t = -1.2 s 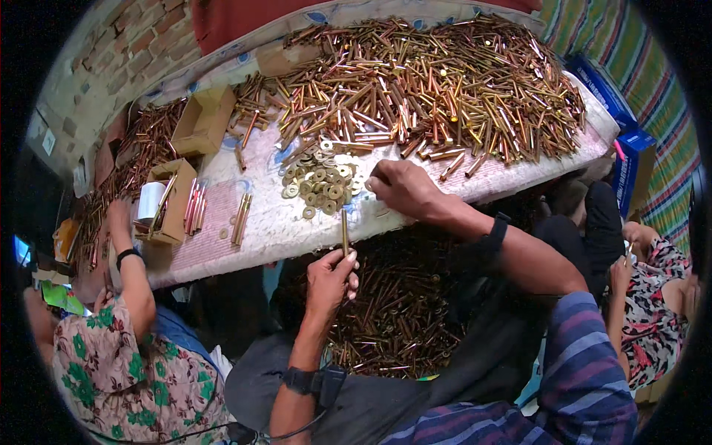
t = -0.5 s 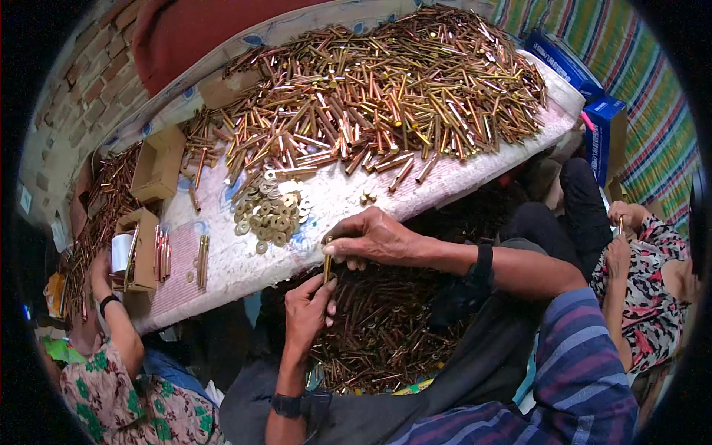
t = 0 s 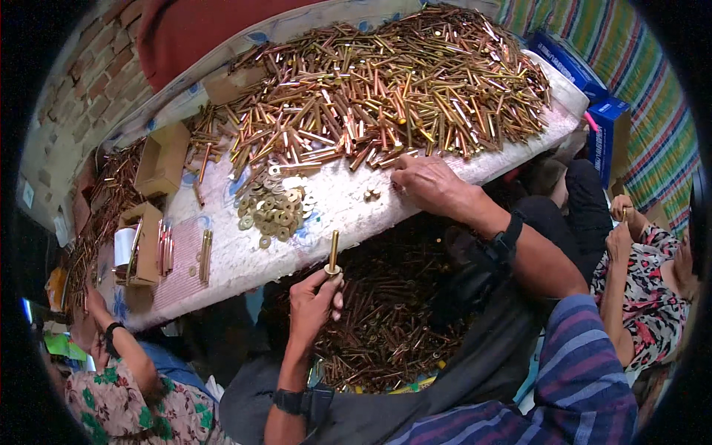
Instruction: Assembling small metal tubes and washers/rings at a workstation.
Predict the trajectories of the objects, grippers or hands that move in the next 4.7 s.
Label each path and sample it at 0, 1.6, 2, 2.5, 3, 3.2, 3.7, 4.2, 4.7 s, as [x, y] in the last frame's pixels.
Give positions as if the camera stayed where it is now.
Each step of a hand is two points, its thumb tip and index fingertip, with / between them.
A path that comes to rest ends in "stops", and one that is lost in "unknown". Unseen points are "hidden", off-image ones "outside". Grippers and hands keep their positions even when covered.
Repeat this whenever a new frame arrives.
brass-colored bolt: [334, 254] [340, 258] [337, 268] hidden hidden hidden hidden hidden hidden
copper-colored metal tube: hidden [353, 216] [343, 238] [326, 262] [333, 255] [338, 252] [348, 256] [347, 261] [348, 269]
left hand: [338, 275]/[344, 279] [340, 282]/[344, 291] [338, 285]/[345, 280] [332, 282]/[335, 278] [338, 278]/[343, 280] [344, 276]/[348, 279] [349, 280]/[354, 284] [340, 286]/[347, 282] [339, 290]/[346, 283]
right hand: [406, 182]/[403, 182] [357, 197]/[356, 191] [345, 222]/[351, 216] [342, 250]/[338, 236] [381, 201]/[393, 184] [382, 203]/[391, 188] [360, 230]/[363, 226] [366, 239]/[358, 233] [360, 248]/[378, 236]

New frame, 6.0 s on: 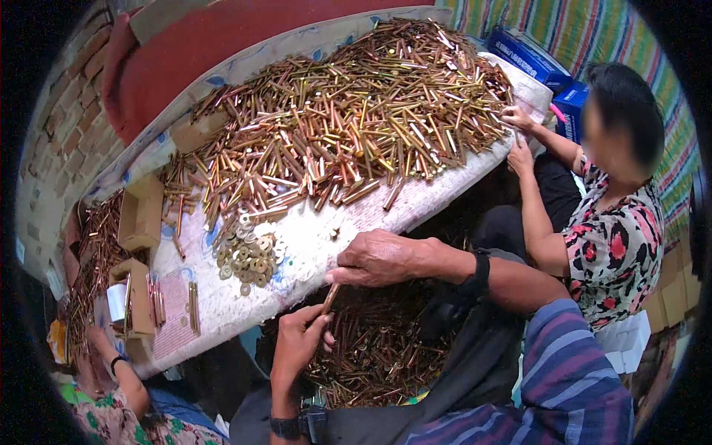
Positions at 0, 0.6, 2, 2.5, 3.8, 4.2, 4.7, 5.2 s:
brass-colored bolt: hidden hidden [353, 173] [272, 258] [311, 262] [319, 265] stops
flat metal washer: hidden hidden hidden hidden [312, 235] [323, 242] [323, 245] hidden
left hand: [327, 318]/[333, 310] [325, 311]/[331, 302] [357, 284]/[351, 280] [301, 257]/[317, 255] [316, 282]/[318, 285] [318, 281]/[318, 276] stops
right hand: [337, 278]/[353, 270] [336, 273]/[355, 268] [368, 176]/[375, 193] [317, 267]/[325, 266] [312, 241]/[308, 238] [324, 240]/[317, 241] stops

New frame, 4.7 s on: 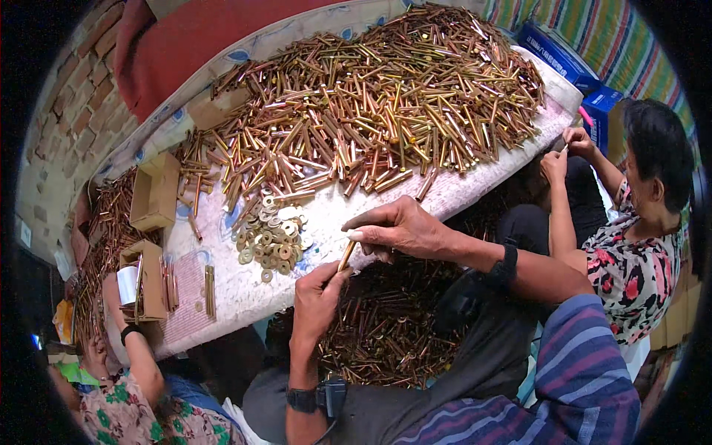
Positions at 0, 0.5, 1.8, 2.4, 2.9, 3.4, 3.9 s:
brass-colored bolt: [346, 256] [347, 257] [337, 242] [348, 248] hidden hidden hidden
flat metal washer: [354, 235] hidden [337, 266] [342, 263] hidden hidden hidden
copper-colored metal tube: hidden hidden [364, 210] [367, 220] [353, 246] [338, 242] [340, 242]
right hand: [357, 233]/[346, 231] [356, 233]/[343, 233] [384, 204]/[388, 198] [377, 203]/[390, 210] [359, 242]/[363, 234] [377, 223]/[372, 210] [372, 214]/[368, 209]

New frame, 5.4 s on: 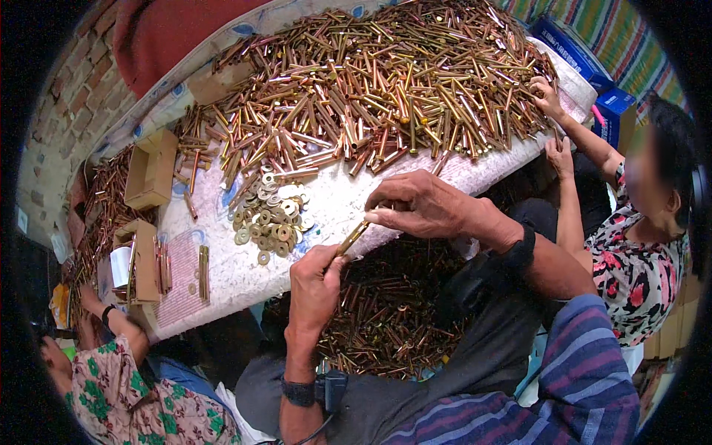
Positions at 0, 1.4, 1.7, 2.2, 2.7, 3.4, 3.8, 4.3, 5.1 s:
copper-colored metal tube: [353, 238] [361, 251] [358, 257] [357, 261] [358, 262] [359, 256] [367, 248] hidden hidden
small brass cone nut: [368, 218] [372, 225] [372, 238] hidden hidden hidden [381, 228] hidden hidden
left hand: [340, 261]/[343, 249] [358, 276]/[358, 280] [355, 277]/[356, 277] [351, 281]/[348, 274] [355, 280]/[353, 273] [356, 277]/[351, 271] [358, 276]/[353, 270] [384, 286]/[371, 269] [326, 234]/[346, 244]
right hand: [375, 220]/[380, 208] [385, 227]/[379, 217] [383, 234]/[386, 222] [379, 239]/[398, 229] [378, 239]/[395, 232] [376, 237]/[390, 233] [372, 203]/[394, 209] [376, 158]/[397, 154] [341, 256]/[345, 251]

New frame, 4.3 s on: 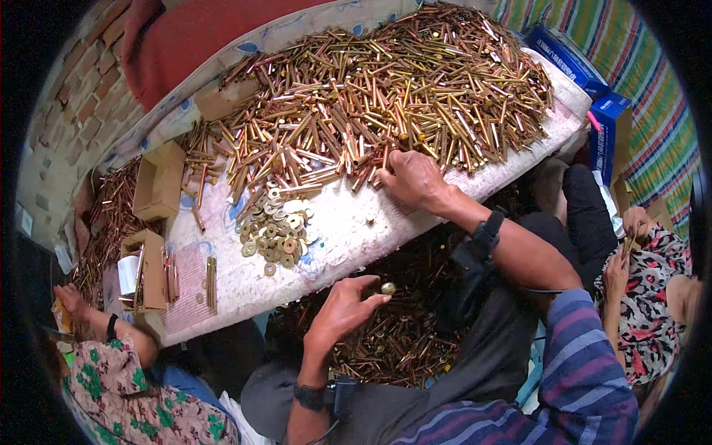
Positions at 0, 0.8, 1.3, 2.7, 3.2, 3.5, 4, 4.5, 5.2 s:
brass-colored bolt: hidden [308, 241] [265, 237] [337, 239] [342, 236] [345, 239] [347, 246] hidden hidden
flat metal washer: hidden hidden [323, 230] [336, 259] [340, 256] [343, 258] [343, 263] [344, 271] hidden
copper-colored metal tube: hidden hidden hidden hidden [383, 193] [364, 197] [361, 205] [352, 245] [339, 243]
left hand: [386, 296]/[374, 280] [331, 245]/[351, 255] [284, 244]/[299, 255] [343, 263]/[348, 265] [343, 263]/[349, 269] [345, 264]/[351, 269] [343, 268]/[347, 264] [351, 273]/[348, 253] [342, 266]/[345, 262]
right hand: [379, 173]/[398, 169] [346, 266]/[350, 262] [322, 240]/[326, 225] [381, 208]/[375, 191] [380, 187]/[387, 178] [371, 181]/[369, 186] [370, 186]/[370, 192] [355, 248]/[357, 240] [375, 227]/[380, 213]

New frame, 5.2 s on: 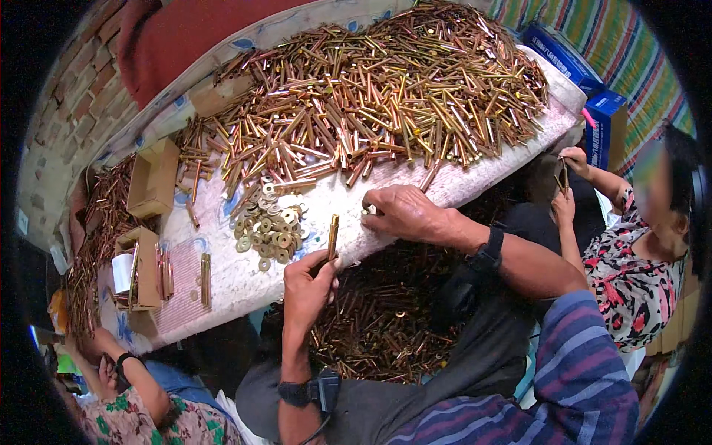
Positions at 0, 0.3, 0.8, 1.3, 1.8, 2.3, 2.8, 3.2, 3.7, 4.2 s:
copper-colored metal tube: [333, 238] [332, 238] [339, 241] [341, 243] [342, 250] [342, 258] [349, 258] [348, 261] [349, 262] [352, 268]
small brass cone nut: [368, 209] [364, 212] [355, 219] [356, 224] hidden hidden hidden hidden hidden hidden
left hand: [336, 261]/[339, 257] [338, 262]/[337, 256] [332, 263]/[333, 252] [327, 266]/[328, 254] [325, 267]/[327, 255] [333, 272]/[336, 261] [338, 274]/[341, 263] [339, 277]/[343, 264] [341, 276]/[343, 265] [344, 283]/[346, 273]
right hand: [369, 221]/[374, 207] [367, 215]/[374, 203] [366, 225]/[355, 212] [368, 227]/[357, 218] [367, 235]/[380, 222] [363, 240]/[384, 231] [363, 241]/[385, 238] [359, 248]/[376, 239] [363, 249]/[383, 247] [367, 257]/[386, 253]

